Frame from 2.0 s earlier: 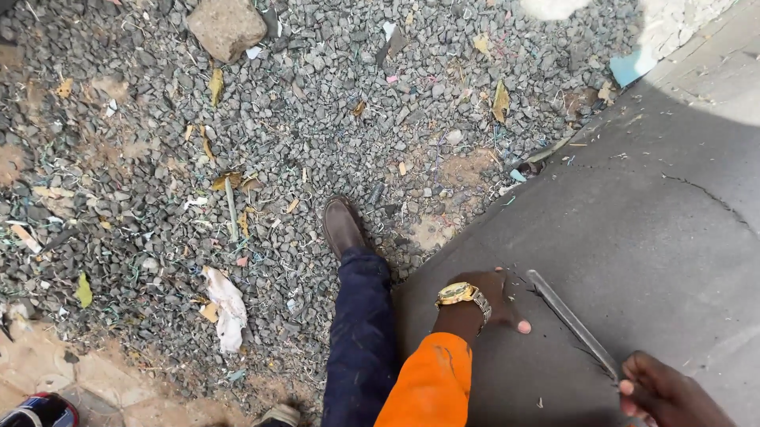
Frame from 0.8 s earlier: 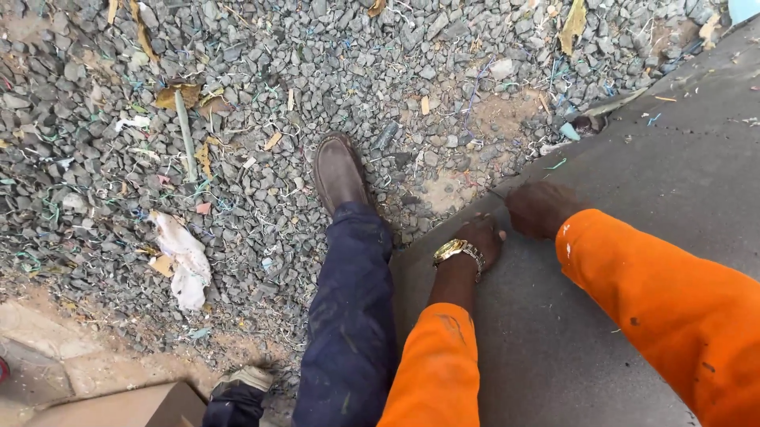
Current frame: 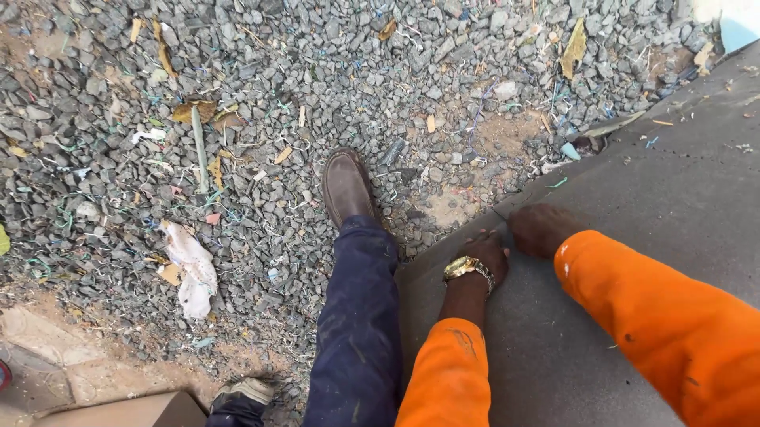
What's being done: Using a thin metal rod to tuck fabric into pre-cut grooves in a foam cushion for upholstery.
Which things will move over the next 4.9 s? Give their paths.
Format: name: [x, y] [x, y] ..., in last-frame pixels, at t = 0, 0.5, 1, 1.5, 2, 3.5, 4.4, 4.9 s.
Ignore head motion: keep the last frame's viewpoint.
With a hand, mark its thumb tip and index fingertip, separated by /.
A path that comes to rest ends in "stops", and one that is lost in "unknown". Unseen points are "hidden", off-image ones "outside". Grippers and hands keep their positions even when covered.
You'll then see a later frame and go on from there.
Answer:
thin metal blade-like rod: [501, 216] [519, 241] [538, 266] [591, 299] [665, 383] outside outside [722, 142]
left hand: [503, 247]/[495, 239] [521, 261]/[519, 242] [541, 279]/[548, 266] [576, 293]/[558, 269] [586, 326]/[578, 293] [646, 420]/[648, 403] outside/[683, 288] [750, 383]/[712, 275]
right hand: [521, 234]/[525, 238] [536, 254]/[537, 252] [566, 279]/[570, 279] [630, 355]/[631, 347] outside/[690, 411] outside outside outside/[755, 171]

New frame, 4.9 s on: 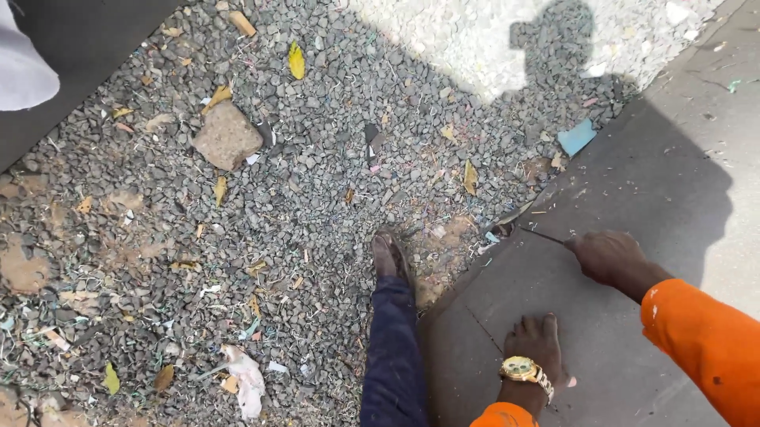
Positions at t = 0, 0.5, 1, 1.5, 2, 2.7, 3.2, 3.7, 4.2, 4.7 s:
thin metal blade-like rod: [545, 236] [534, 228] [526, 224] [536, 231] [554, 241] [598, 262] [639, 282] [664, 303] [690, 321] [659, 237]
left hand: [573, 383]/[549, 320] [609, 345]/[555, 273] [616, 332]/[559, 264] [615, 334]/[557, 266] [619, 334]/[559, 269] [623, 338]/[564, 271] [611, 336]/[588, 271] [632, 326]/[613, 272] [626, 329]/[609, 276] [658, 290]/[619, 278]
right hand: [595, 250]/[569, 249] [568, 237]/[564, 243] [547, 229]/[549, 235] [558, 236]/[560, 241] [576, 247]/[580, 256] [626, 273]/[627, 279] [701, 307]/[665, 304] [740, 339]/[700, 324] outside/[720, 335] unknown

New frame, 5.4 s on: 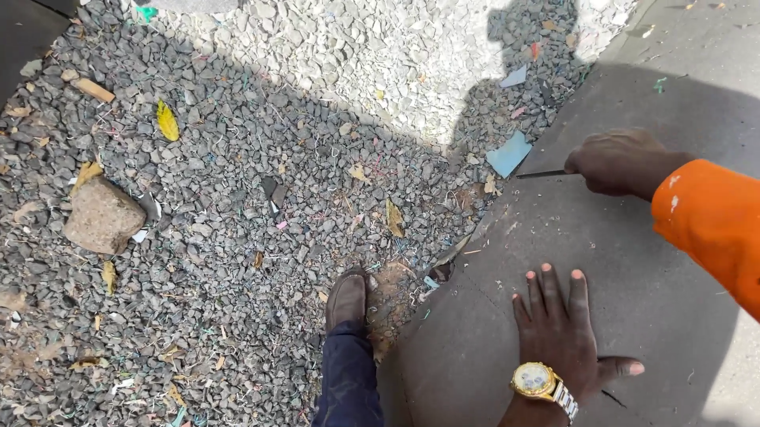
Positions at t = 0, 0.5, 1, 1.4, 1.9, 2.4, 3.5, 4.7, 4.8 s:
thin metal blade-like rod: [543, 174] [523, 175] [542, 180] [564, 180] hidden hidden [694, 203] outside [694, 173]
right hand: [603, 165]/[575, 175] [565, 176]/[564, 186] [576, 178]/[574, 185] [605, 174]/[604, 185] [656, 179]/[647, 196] [698, 178]/[697, 203] outside outside/[738, 183] outside/[715, 176]

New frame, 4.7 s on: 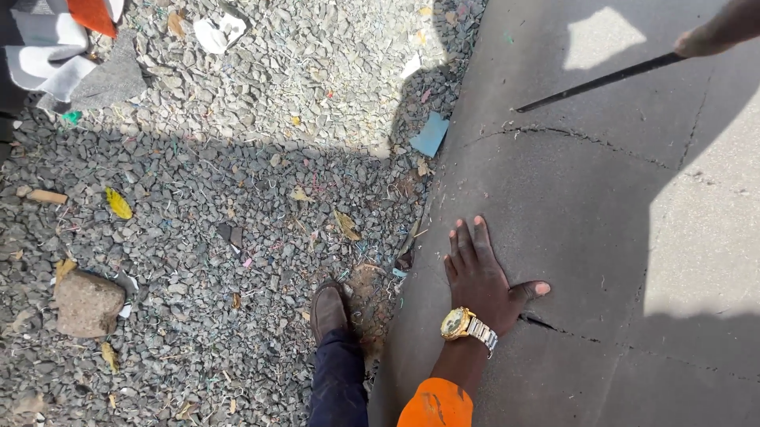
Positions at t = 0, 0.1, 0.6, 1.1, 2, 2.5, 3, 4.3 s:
thin metal blade-like rod: [597, 83] [520, 108] [442, 149] [434, 148] [446, 149] [532, 129] [558, 41] [515, 58]
left hand: [554, 290]/[473, 221] [550, 288]/[472, 220] [536, 284]/[469, 218] [528, 280]/[469, 218] [536, 281]/[473, 217] [546, 284]/[476, 218] [544, 283]/[471, 217] [521, 64]/[483, 52]
right hand: [622, 80]/[558, 104] [599, 80]/[538, 104] [481, 126]/[485, 146] [465, 140]/[466, 150] [462, 136]/[467, 145] [576, 102]/[550, 126] [652, 56]/[658, 58] [565, 97]/[578, 100]

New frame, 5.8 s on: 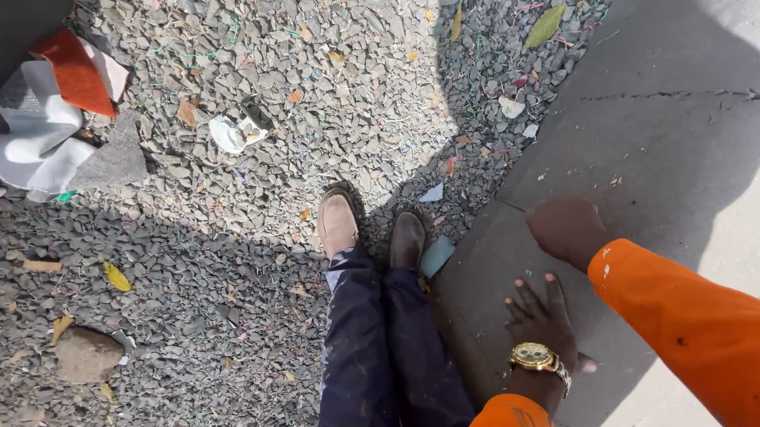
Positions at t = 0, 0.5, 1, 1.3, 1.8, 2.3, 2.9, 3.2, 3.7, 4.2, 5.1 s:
thin metal blade-like rod: [517, 208] hidden hidden hidden hidden [560, 231] hidden hidden hidden [609, 258] [668, 289]
left hand: [596, 369]/[547, 278] [594, 365]/[548, 276] [596, 366]/[548, 275] [595, 365]/[548, 276] [595, 361]/[549, 273] [604, 363]/[555, 271] [618, 328]/[559, 258] [620, 326]/[563, 259] [619, 320]/[558, 253] stops
right hand: [557, 227]/[553, 235] [552, 237]/[548, 246] [547, 240]/[547, 247] [545, 235]/[547, 244] [562, 233]/[564, 242] [602, 258]/[592, 264] [572, 258]/[583, 267] [550, 227]/[560, 236] [608, 252]/[617, 267] [672, 288]/[632, 265] outside/[696, 293]

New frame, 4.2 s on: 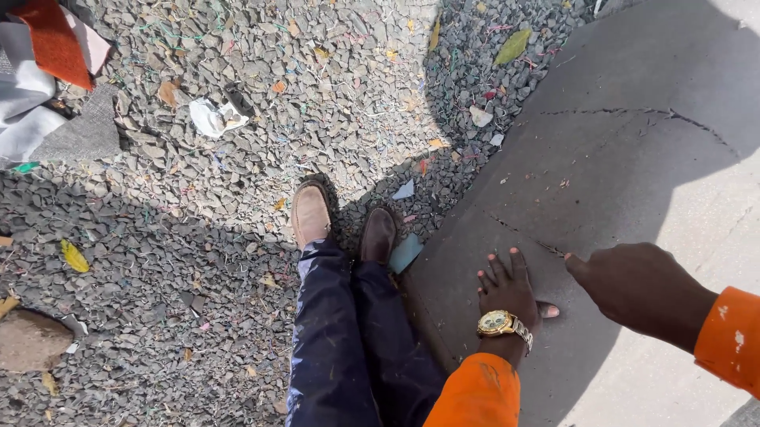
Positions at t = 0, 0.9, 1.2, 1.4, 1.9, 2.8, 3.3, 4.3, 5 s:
thin metal blade-like rod: [555, 251] [605, 284] [542, 221] [492, 211] [477, 209] [594, 281] [612, 219] [661, 57] hidden
left hand: [557, 309]/[511, 249] [559, 312]/[511, 250] [562, 312]/[513, 248] [560, 310]/[513, 250] [558, 311]/[511, 252] [548, 310]/[512, 249] [566, 211]/[543, 171] [636, 48]/[607, 17] [586, 75]/[557, 53]
right hand: [605, 278]/[574, 258] [678, 327]/[627, 287] [673, 281]/[596, 237] [521, 239]/[517, 226] [502, 228]/[501, 236] [679, 329]/[617, 292] unknown

